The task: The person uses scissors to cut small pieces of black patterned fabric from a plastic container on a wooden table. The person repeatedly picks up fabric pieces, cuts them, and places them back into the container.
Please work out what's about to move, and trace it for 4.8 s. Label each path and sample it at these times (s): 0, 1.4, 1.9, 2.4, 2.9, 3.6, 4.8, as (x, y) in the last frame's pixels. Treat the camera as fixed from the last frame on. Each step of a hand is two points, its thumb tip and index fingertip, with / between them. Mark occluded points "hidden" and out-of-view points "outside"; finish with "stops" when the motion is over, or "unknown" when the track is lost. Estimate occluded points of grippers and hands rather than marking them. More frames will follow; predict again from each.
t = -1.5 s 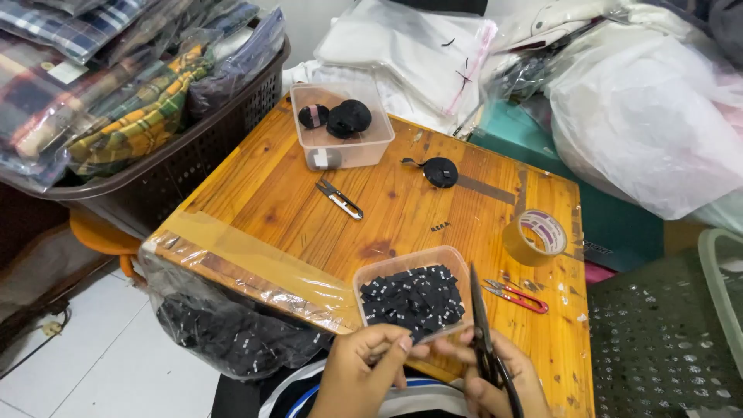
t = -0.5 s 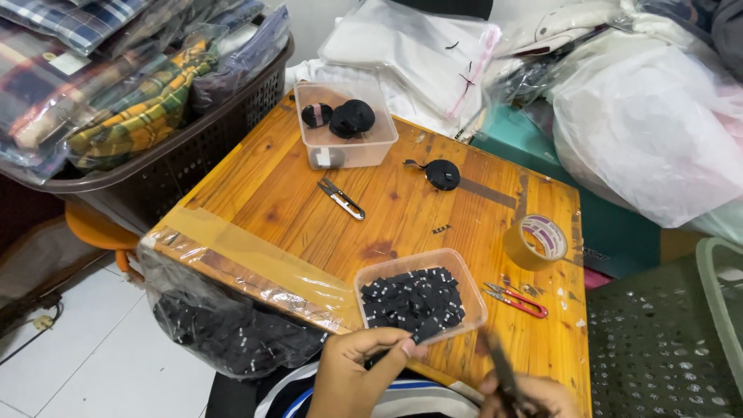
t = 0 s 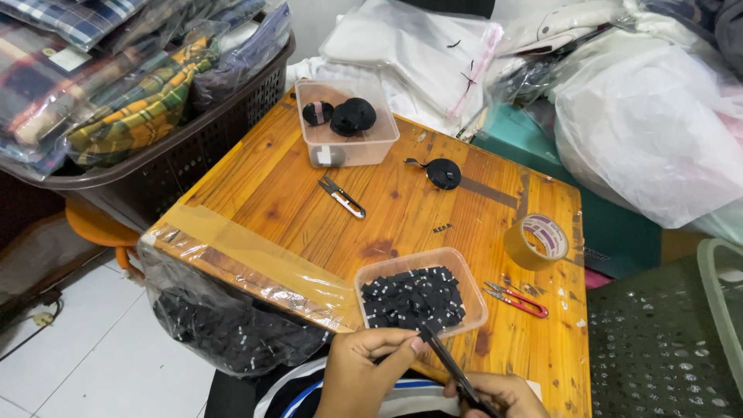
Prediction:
large black scissors: (463, 385) (524, 330) (486, 396) (464, 386) (457, 380) (484, 343) (466, 392)
black fabric label strip: (424, 334) (452, 364) (410, 336) (419, 333) (415, 331) (426, 350) (424, 339)
left hand: (422, 343)/(427, 341) (434, 371)/(437, 376) (408, 336)/(413, 336) (414, 340)/(416, 338) (408, 336)/(410, 335) (422, 354)/(425, 358) (424, 347)/(431, 352)
right hand: (456, 405)/(444, 398) (475, 352)/(495, 330) outside/(461, 408) (448, 417)/(443, 401) (460, 397)/(437, 395) (452, 385)/(458, 333) outside/(447, 405)

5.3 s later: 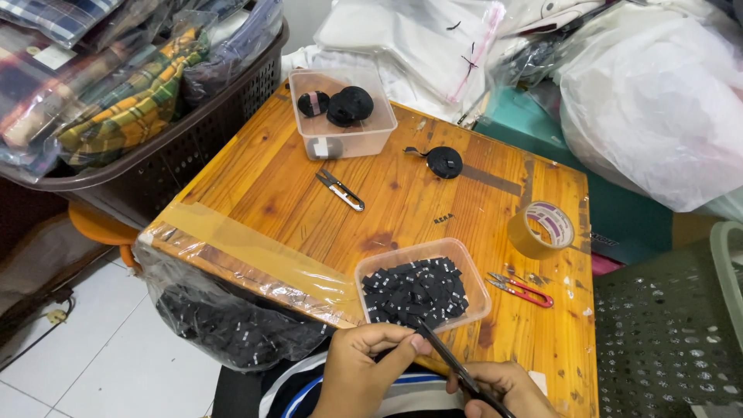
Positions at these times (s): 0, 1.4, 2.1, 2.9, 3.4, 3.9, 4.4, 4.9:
large black scissors: (464, 377) (506, 362) (462, 378) (487, 338) (544, 351) (470, 384) (464, 379) (485, 348)
black fabric label strip: (421, 332) (418, 341) (418, 334) (439, 363) (435, 344) (424, 335) (420, 335) (440, 369)
left hand: (423, 341)/(431, 346) (412, 342)/(416, 345) (416, 339)/(423, 342) (440, 365)/(435, 382) (424, 358)/(429, 361) (421, 346)/(421, 347) (417, 341)/(418, 345) (440, 375)/(436, 375)
right hand: (463, 398)/(450, 394) (502, 347)/(480, 357) (458, 405)/(444, 390) (439, 364)/(460, 330) (546, 356)/(511, 340) (457, 417)/(448, 397) (452, 395)/(450, 396) (440, 377)/(459, 340)

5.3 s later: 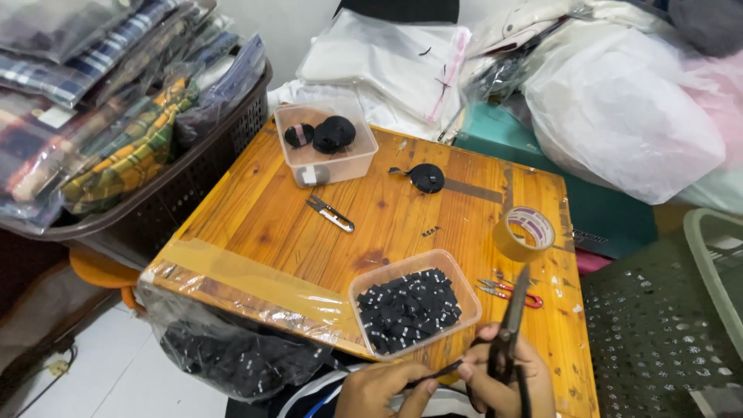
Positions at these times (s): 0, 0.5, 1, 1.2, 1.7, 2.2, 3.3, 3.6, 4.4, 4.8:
large black scissors: (506, 339) (472, 362) (437, 371) (436, 375) (438, 379) (440, 376) (440, 376) (438, 375) (461, 368) (490, 390)
black fabric label strip: (446, 370) (383, 345) (380, 311) (380, 311) (396, 324) (397, 321) (400, 321) (399, 321) (386, 320) (379, 314)
left hand: (435, 382)/(430, 375) (383, 347)/(387, 341) (372, 321)/(378, 317) (372, 319)/(375, 321) (396, 331)/(403, 338) (397, 328)/(401, 335) (400, 328)/(406, 332) (398, 326)/(406, 333) (380, 324)/(386, 322) (370, 319)/(379, 306)
right hand: (462, 366)/(478, 336) (464, 415)/(443, 355) (429, 399)/(411, 378) (432, 403)/(412, 385) (433, 391)/(412, 382) (438, 384)/(414, 379) (434, 380)/(418, 382) (431, 385)/(419, 384) (451, 390)/(438, 360) outside/(482, 356)

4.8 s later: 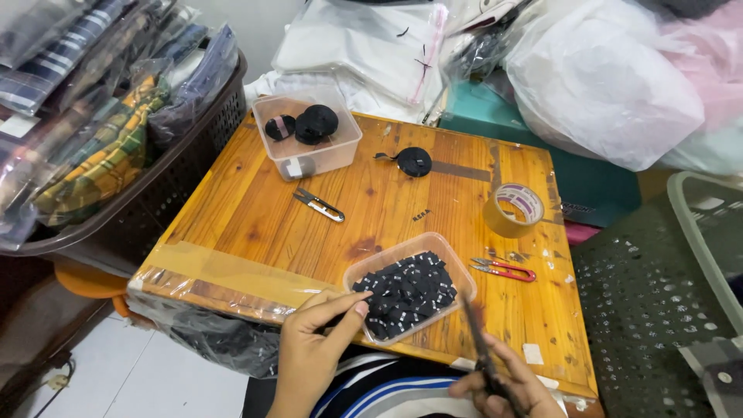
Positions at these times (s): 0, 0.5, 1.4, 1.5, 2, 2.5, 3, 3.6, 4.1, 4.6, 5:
large black scissors: (486, 366) (435, 359) (476, 328) (477, 326) (429, 357) (419, 356) (422, 354) (421, 354) (422, 353) (463, 338) (489, 333)
black fabric label strip: (371, 301) (370, 296) (428, 360) (428, 361) (355, 289) (374, 303) (376, 306) (377, 306) (378, 304) (437, 369) (442, 366)
left hand: (363, 307)/(371, 293) (362, 299)/(369, 283) (417, 360)/(420, 368) (415, 361)/(423, 363) (350, 294)/(357, 298) (368, 310)/(373, 310) (370, 314)/(374, 318) (371, 312)/(375, 315) (370, 313)/(374, 314) (430, 366)/(432, 369) (430, 365)/(436, 359)
right hand: (486, 398)/(477, 333) (438, 384)/(417, 361) (438, 361)/(460, 311) (441, 359)/(461, 312) (443, 407)/(417, 348) (436, 386)/(402, 351) (433, 373)/(406, 351) (432, 377)/(411, 349) (427, 380)/(411, 349) (438, 378)/(449, 320) (456, 362)/(469, 321)

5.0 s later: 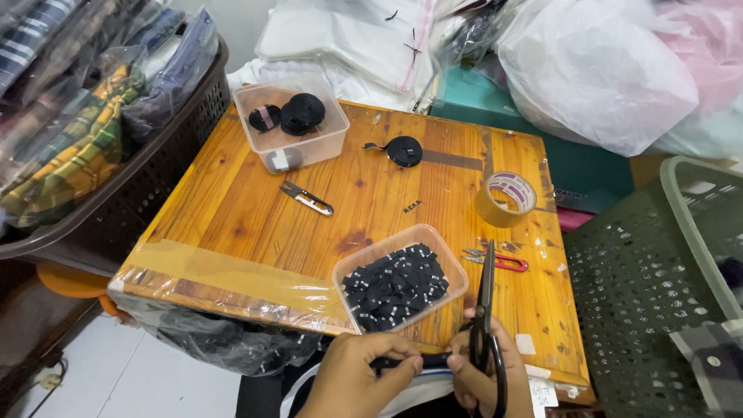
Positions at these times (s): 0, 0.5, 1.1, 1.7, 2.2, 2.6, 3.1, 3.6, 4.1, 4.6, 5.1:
large black scissors: (482, 325) (435, 352) (421, 350) (423, 351) (424, 351) (454, 332) (483, 323) (449, 344) (428, 355) (426, 353) (428, 347)
black fabric label strip: (434, 361) (365, 297) (374, 300) (377, 301) (378, 301) (434, 361) (440, 359) (383, 305) (377, 300) stops
left hand: (422, 362)/(428, 355) (360, 305)/(364, 302) (371, 307)/(376, 306) (376, 309)/(378, 308) (375, 305)/(380, 307) (424, 360)/(425, 359) (429, 365)/(438, 357) (379, 314)/(384, 314) (370, 307)/(376, 302) (375, 304)/(383, 306) (372, 300)/(380, 304)
right hand: (448, 356)/(462, 313) (468, 405)/(413, 341) (451, 384)/(403, 347) (426, 372)/(405, 347) (422, 372)/(405, 348) (441, 367)/(438, 322) (454, 353)/(465, 315) (472, 392)/(431, 339) (432, 391)/(409, 356) (424, 374)/(408, 355) (429, 370)/(416, 350)

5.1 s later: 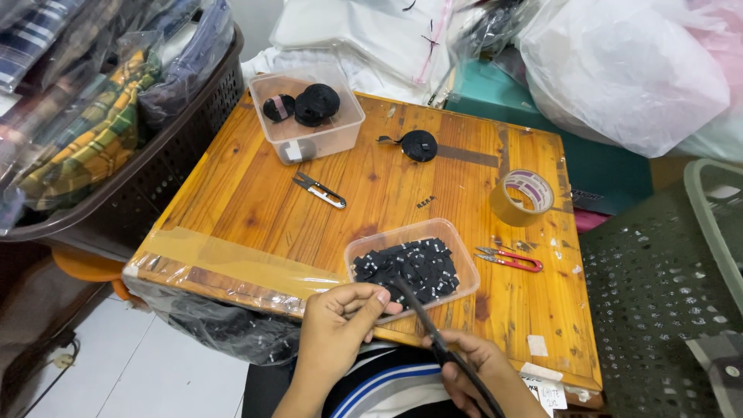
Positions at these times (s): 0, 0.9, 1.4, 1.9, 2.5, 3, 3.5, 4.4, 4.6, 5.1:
large black scissors: (438, 343) (490, 332) (491, 330) (504, 330) (437, 354) (438, 349) stops
black fabric label strip: (391, 293) (441, 364) (444, 363) (371, 332) (379, 293) (390, 294) stops
left hand: (385, 293)/(392, 298) (439, 369)/(442, 386) (435, 364)/(439, 361) (400, 323)/(405, 327) (369, 290)/(373, 297) (390, 298)/(394, 307) stops
right hand: (438, 365)/(425, 345) (446, 369)/(469, 320) (454, 362)/(471, 319) (501, 393)/(479, 324) (452, 386)/(415, 357) (461, 381)/(416, 352) (445, 364)/(415, 348) (453, 363)/(416, 351) (452, 363)/(417, 349) (446, 361)/(414, 354)

